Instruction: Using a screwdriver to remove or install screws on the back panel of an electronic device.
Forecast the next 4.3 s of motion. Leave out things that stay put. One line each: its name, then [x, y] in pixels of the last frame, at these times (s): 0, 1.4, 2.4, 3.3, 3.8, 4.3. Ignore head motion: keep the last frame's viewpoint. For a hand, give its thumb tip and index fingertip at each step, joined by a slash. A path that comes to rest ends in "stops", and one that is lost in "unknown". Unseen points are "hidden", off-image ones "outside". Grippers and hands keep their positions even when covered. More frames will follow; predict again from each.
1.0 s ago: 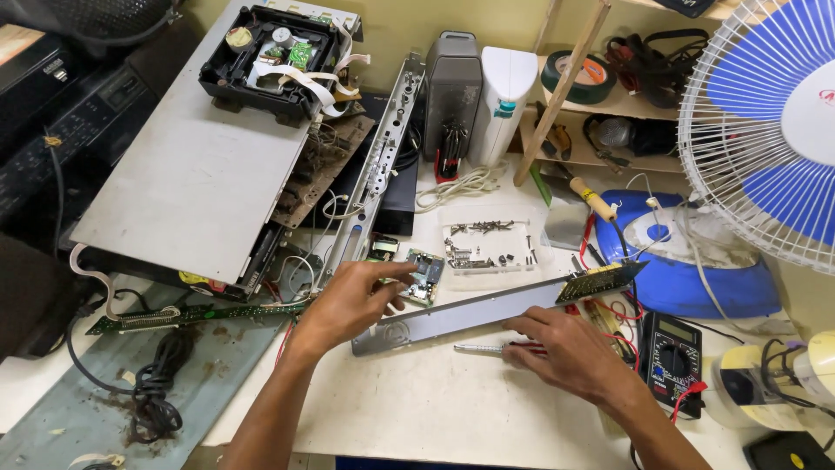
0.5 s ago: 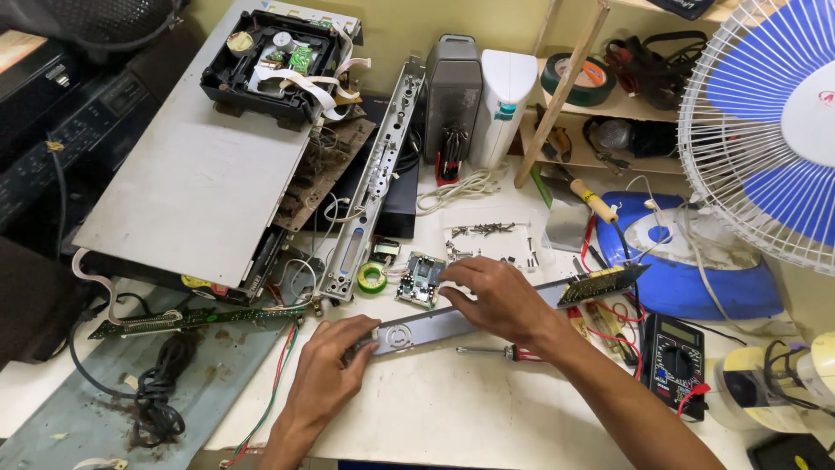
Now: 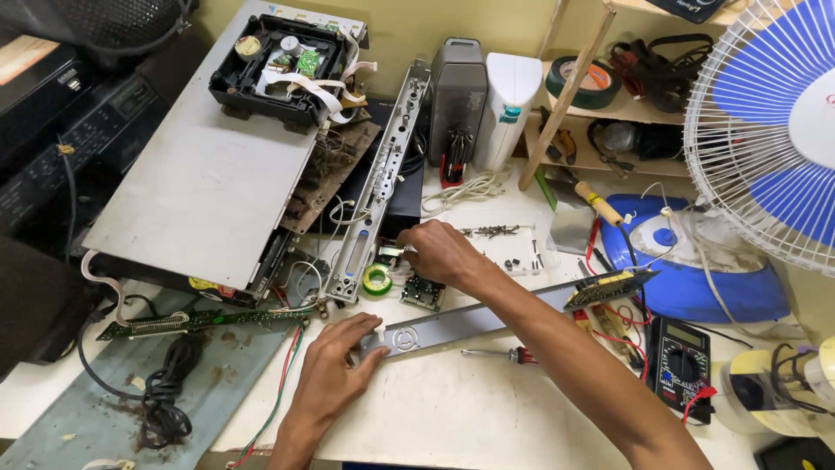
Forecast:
small black cooling fan with wires: [386, 262] [386, 262] [408, 252] [503, 228] [482, 265] [456, 309]
tiny green and silver circuit module: [390, 251] hidden [511, 248] stops
left hand: [388, 354]/[380, 320] [394, 361]/[386, 320] [380, 341]/[352, 285] [380, 337]/[366, 294] [409, 333]/[413, 294] [482, 432]/[498, 383]
right hand: [406, 253]/[399, 250] [468, 247]/[462, 238] [414, 264]/[405, 244] [499, 252]/[516, 208] [482, 289]/[486, 243] [467, 323]/[446, 290]

